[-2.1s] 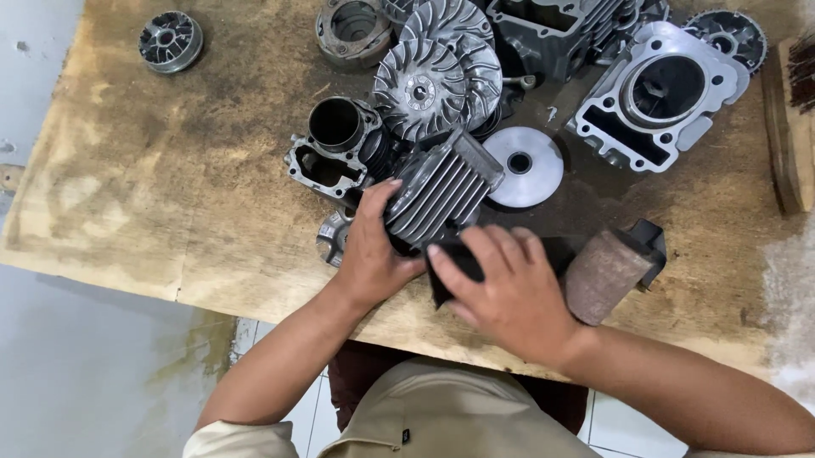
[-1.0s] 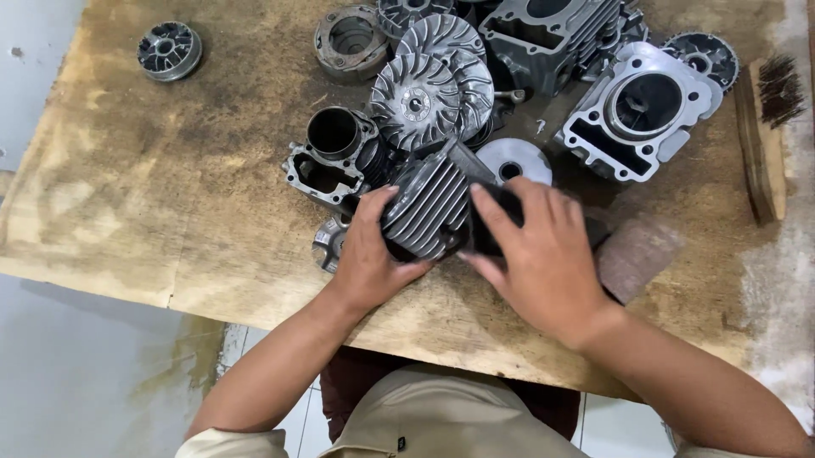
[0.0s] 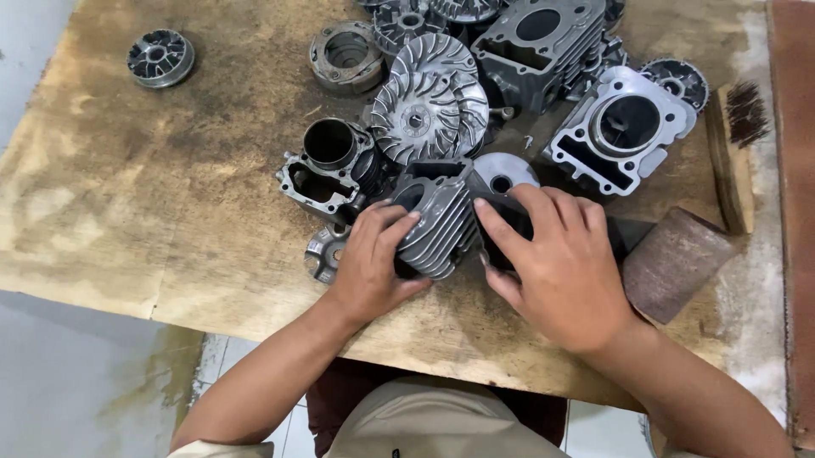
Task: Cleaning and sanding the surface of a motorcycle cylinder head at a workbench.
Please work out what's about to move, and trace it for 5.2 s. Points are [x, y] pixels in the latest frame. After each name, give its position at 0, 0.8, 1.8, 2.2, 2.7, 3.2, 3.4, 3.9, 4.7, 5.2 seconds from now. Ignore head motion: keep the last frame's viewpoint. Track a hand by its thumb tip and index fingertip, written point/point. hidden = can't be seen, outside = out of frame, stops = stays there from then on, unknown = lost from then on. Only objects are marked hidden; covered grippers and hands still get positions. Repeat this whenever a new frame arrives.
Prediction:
finned grey motorcycle cylinder block: [430, 216] [432, 222] [447, 209] [446, 206] [447, 207] [449, 209] stops
curled brown and black sandpaper strip: [643, 258] [618, 199] [555, 157] [554, 152] [559, 153] [560, 159] [554, 172] [567, 171] [530, 194] [547, 205]
left hand: [429, 279]/[415, 214] [422, 286]/[419, 227] [446, 266]/[428, 191] [451, 266]/[437, 190] [447, 269]/[439, 193] [439, 270]/[441, 204] [438, 269]/[442, 206] [433, 275]/[442, 213] [428, 269]/[432, 219] [427, 271]/[439, 210]
right hand: [492, 262]/[484, 200] [523, 235]/[484, 213] [497, 231]/[482, 213] [498, 226]/[481, 215] [491, 240]/[468, 220] [507, 223]/[480, 217] [490, 263]/[465, 233] [499, 246]/[471, 226] [468, 270]/[452, 241] [468, 284]/[451, 253]

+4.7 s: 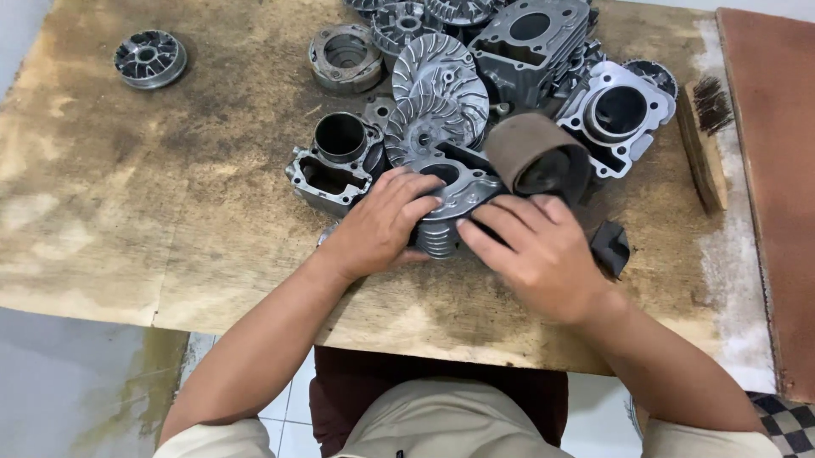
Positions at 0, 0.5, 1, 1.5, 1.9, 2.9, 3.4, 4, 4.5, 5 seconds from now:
finned grey motorcycle cylinder block: [448, 197] [454, 195] [457, 201] [468, 206] [466, 206] [464, 205] [465, 206] [444, 191] stops
curled brown and black sandpaper strip: [535, 165] [552, 172] [545, 192] [574, 200] [558, 207] [554, 204] [575, 196] [541, 152] [532, 158] [590, 136]
left hand: [428, 255]/[437, 200] [428, 257]/[444, 191] [436, 263]/[454, 210] [454, 267]/[470, 229] [465, 284]/[473, 234] [469, 276]/[473, 231] [463, 282]/[463, 223] [441, 257]/[437, 183] [453, 260]/[448, 186] [453, 250]/[436, 176]
right hand: [479, 242]/[463, 215] [484, 252]/[462, 228] [488, 281]/[462, 254] [497, 286]/[477, 264] [492, 293]/[475, 279] [500, 291]/[478, 271] [486, 289]/[470, 262] [474, 231]/[455, 205] [470, 245]/[456, 218] [517, 205]/[500, 192]

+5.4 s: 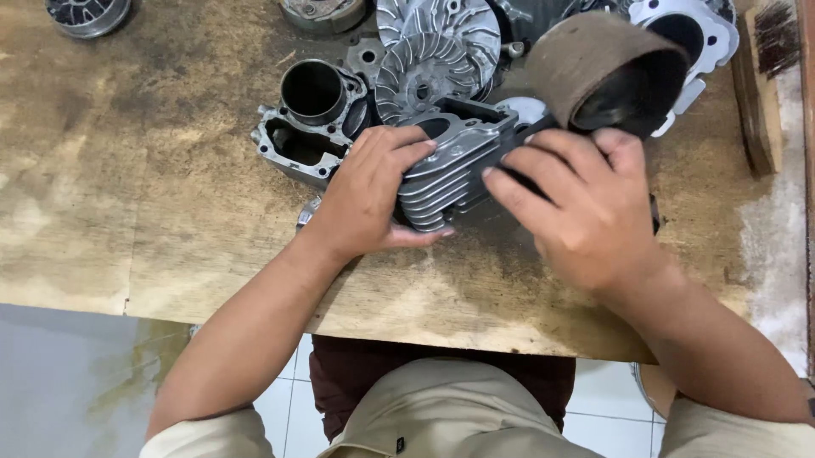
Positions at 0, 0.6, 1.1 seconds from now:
curled brown and black sandpaper strip: [604, 85] [572, 106] [567, 103]
right hand: [503, 184]/[488, 168] [479, 209]/[467, 194] [493, 210]/[481, 186]

